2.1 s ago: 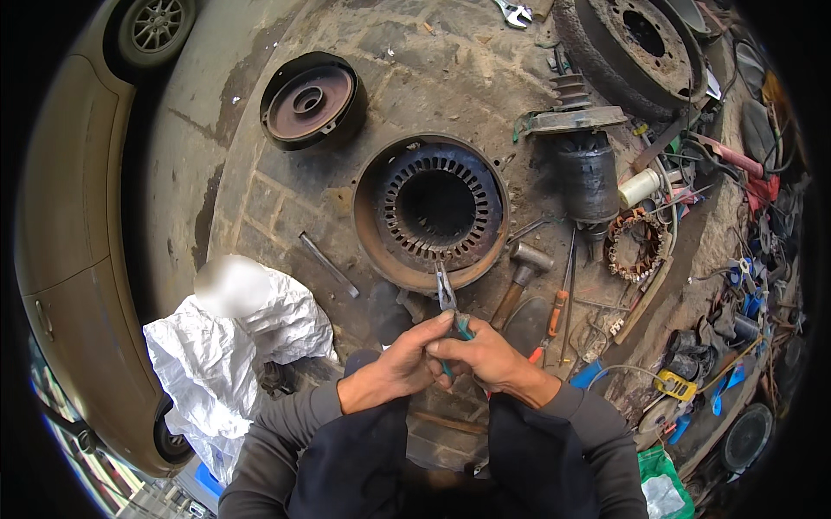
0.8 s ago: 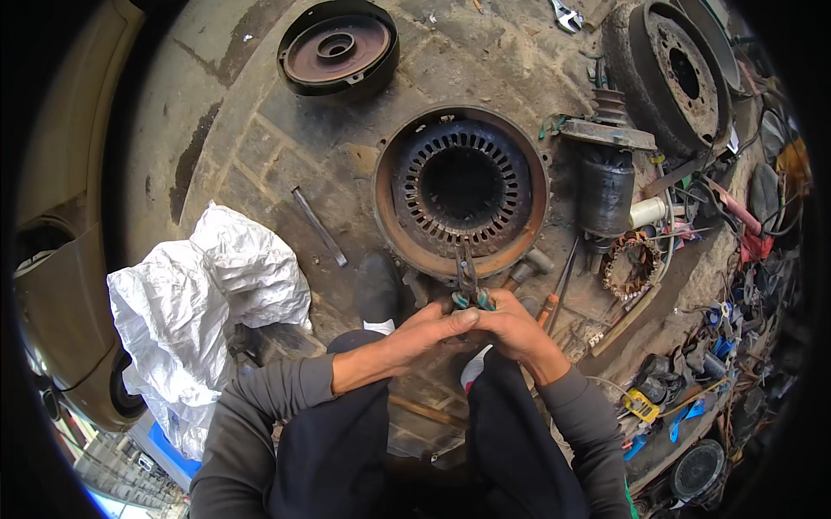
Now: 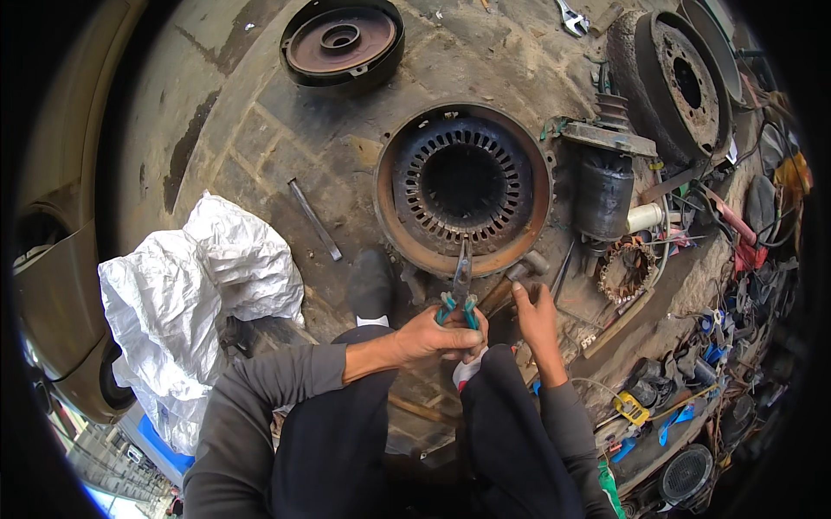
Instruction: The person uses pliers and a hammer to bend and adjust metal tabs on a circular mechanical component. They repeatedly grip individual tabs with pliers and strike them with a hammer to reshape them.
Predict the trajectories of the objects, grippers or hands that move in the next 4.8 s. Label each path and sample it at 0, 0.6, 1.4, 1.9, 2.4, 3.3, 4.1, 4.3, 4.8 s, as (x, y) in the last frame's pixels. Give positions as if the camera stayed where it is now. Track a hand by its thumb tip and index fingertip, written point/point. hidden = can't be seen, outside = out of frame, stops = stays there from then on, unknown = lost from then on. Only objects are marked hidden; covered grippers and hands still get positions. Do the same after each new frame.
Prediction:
teal-handled pliers: (460, 293) (483, 294) (482, 293) (473, 296) (469, 303) (470, 309) (475, 314) (485, 314) (487, 325)
steel hammer with wooden handle: (522, 272) (540, 275) (513, 227) (493, 253) (509, 261) (491, 266) (498, 272) (495, 265) (519, 298)
left hand: (479, 339)/(485, 336) (497, 332)/(506, 319) (495, 328)/(492, 319) (491, 335)/(491, 329) (488, 344)/(488, 343) (493, 342)/(493, 340) (495, 350)/(492, 351) (498, 353)/(496, 352) (502, 353)/(499, 352)
right hand: (512, 285)/(518, 292) (535, 272)/(526, 281) (522, 280)/(519, 277) (503, 311)/(510, 313) (508, 330)/(514, 327) (493, 334)/(503, 333) (503, 336)/(504, 330) (499, 336)/(505, 331) (521, 385)/(534, 374)

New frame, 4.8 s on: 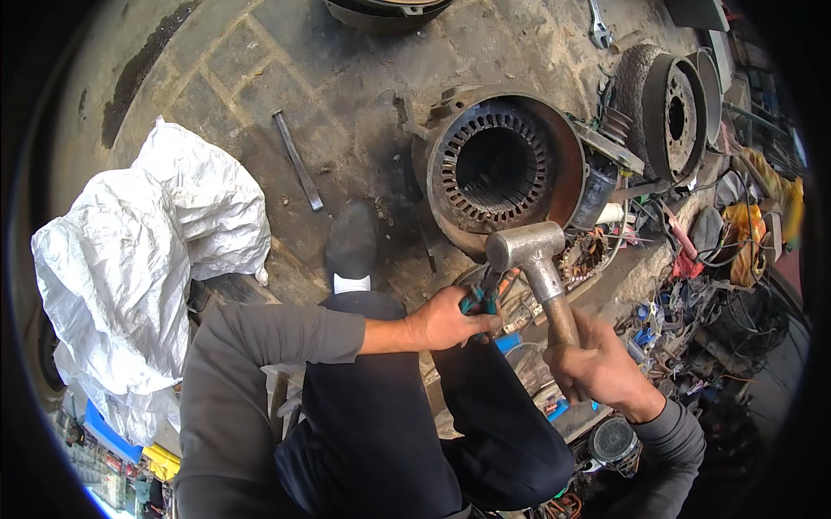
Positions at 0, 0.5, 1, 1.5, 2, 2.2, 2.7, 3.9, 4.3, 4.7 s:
steel hammer with wooden handle: (543, 278) (549, 240) (561, 197) (560, 206) (553, 200) (558, 191) (561, 202) (561, 205) (589, 210) (555, 295)
left hand: (501, 321)/(492, 319) (511, 312)/(508, 310) (514, 307)/(512, 316) (512, 315)/(501, 320) (505, 319)/(498, 320) (504, 321)/(496, 323) (502, 327)/(494, 329) (499, 332)/(491, 332) (491, 330)/(482, 335) (492, 318)/(481, 324)
right hand: (550, 354)/(553, 345) (580, 284)/(584, 279) (601, 217)/(607, 197) (598, 213)/(597, 199) (590, 213)/(596, 192) (593, 177)/(595, 160) (601, 186)/(602, 171) (596, 180)/(603, 174) (621, 225)/(634, 210) (544, 312)/(549, 319)

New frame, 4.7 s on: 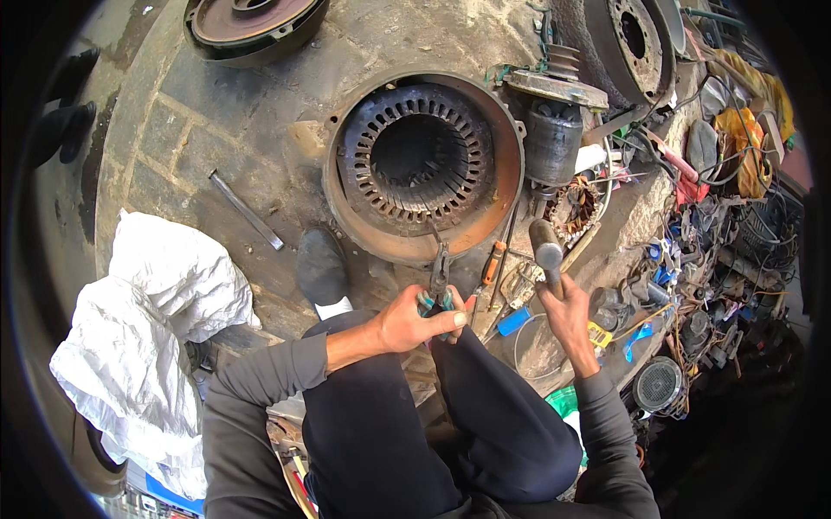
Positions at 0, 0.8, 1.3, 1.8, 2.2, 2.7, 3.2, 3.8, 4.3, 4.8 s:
teal-handled pliers: (438, 289) (418, 286) (429, 286) (438, 284) (440, 284) (433, 286) (417, 286) (447, 283) (418, 293) (434, 284)
steel hammer with wooden handle: (549, 262) (505, 257) (505, 263) stops
left hand: (466, 317)/(460, 323) (451, 307)/(451, 319) (457, 306)/(467, 298) (458, 304)/(464, 307) (424, 320)/(421, 300) (430, 263)/(425, 257) (421, 261)/(418, 263) (417, 259)/(417, 264) (411, 259)/(421, 256) (424, 250)/(417, 256)
right hand: (540, 286)/(548, 290) (487, 284)/(498, 270) (446, 353)/(417, 347) (452, 324)/(420, 326) (463, 297)/(414, 313) (434, 317)/(406, 321) (402, 313)/(407, 326) (454, 323)/(469, 338) (403, 323)/(411, 340) (423, 322)/(430, 333)

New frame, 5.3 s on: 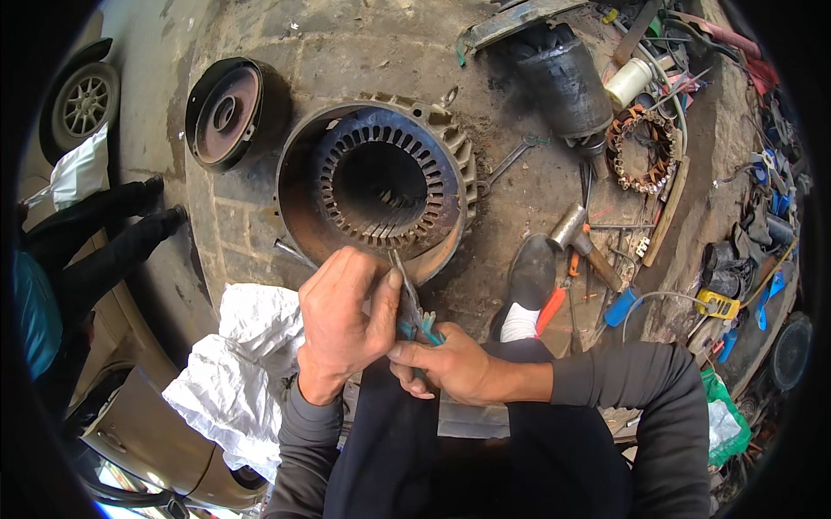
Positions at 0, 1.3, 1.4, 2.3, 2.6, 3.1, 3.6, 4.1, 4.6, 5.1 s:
teal-handled pliers: (414, 313) (434, 321) (434, 320) (426, 295) (425, 296) (421, 294) (429, 291) (446, 278) (463, 264) (466, 261)
left hand: (390, 275)/(382, 279) (391, 278)/(382, 288) (389, 280)/(381, 289) (418, 303)/(407, 307) (416, 301)/(405, 305) (408, 318)/(400, 315) (444, 356)/(437, 328) (485, 333)/(487, 306) (497, 315)/(499, 294) (498, 321)/(502, 297)
right hand: (389, 349)/(406, 366) (430, 330)/(418, 355) (430, 329)/(418, 354) (451, 357)/(431, 350) (450, 345)/(428, 344) (429, 336)/(422, 336) (420, 318)/(427, 317) (422, 308)/(443, 285) (429, 298)/(460, 271) (431, 299)/(469, 257)

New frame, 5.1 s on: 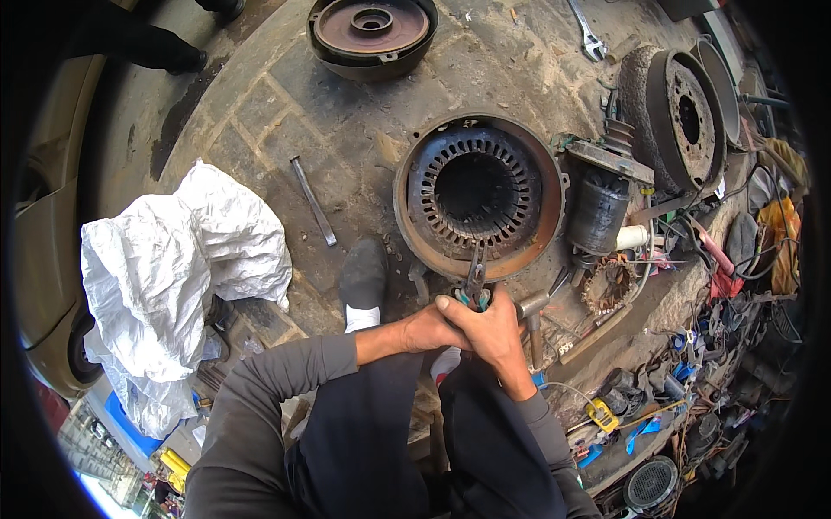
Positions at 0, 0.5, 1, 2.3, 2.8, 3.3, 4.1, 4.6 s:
teal-handled pliers: (475, 285) (480, 285) (479, 290) (483, 298) (481, 302) (476, 302) (472, 301) (467, 303)
steel hammer with wooden handle: (534, 322) (534, 322) (534, 322) (551, 215) (510, 257) (512, 267) (505, 252) (498, 253)
left hand: (474, 343)/(483, 326) (468, 329)/(480, 321) (468, 350)/(483, 337) (492, 335)/(490, 336) (491, 339)/(487, 344) (490, 344)/(486, 344) (488, 344)/(484, 344) (484, 347)/(480, 348)
right hand: (441, 299)/(472, 283) (443, 291)/(469, 281) (441, 305)/(471, 288) (568, 288)/(582, 282) (542, 314)/(565, 306) (559, 307)/(573, 291) (561, 316)/(562, 299) (559, 313)/(563, 291)

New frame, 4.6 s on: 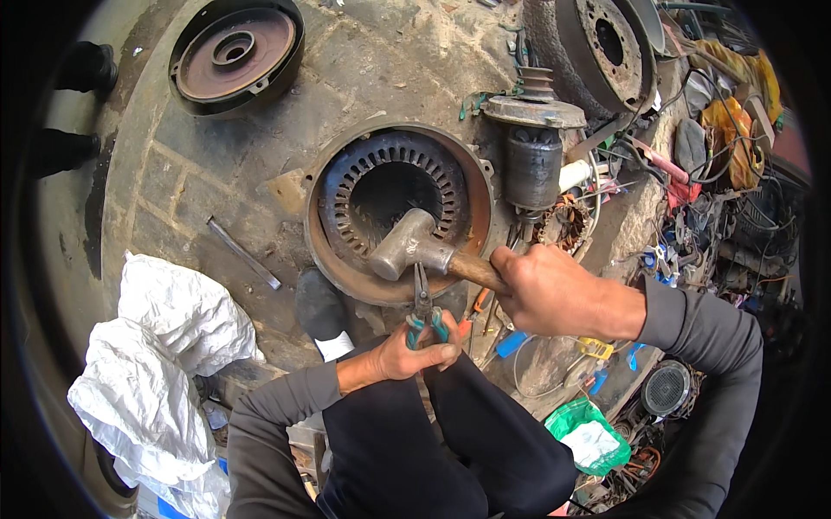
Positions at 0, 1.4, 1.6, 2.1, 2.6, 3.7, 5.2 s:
teal-handled pliers: (423, 313) (414, 319) (417, 316) (413, 318) (410, 321) (406, 319) (413, 318)
steel hammer with wooden handle: (438, 256) (432, 274) (432, 262) (432, 263) (428, 277) (423, 277) (435, 261)
left hand: (454, 351)/(450, 350) (450, 354)/(446, 353) (450, 354)/(446, 353) (447, 354)/(444, 354) (447, 358)/(445, 353) (436, 353)/(442, 350) (440, 340)/(436, 342)
right hand: (517, 299)/(516, 276) (522, 304)/(515, 283) (521, 291)/(514, 267) (517, 298)/(512, 266) (512, 307)/(505, 287) (490, 322)/(500, 291) (475, 305)/(490, 294)

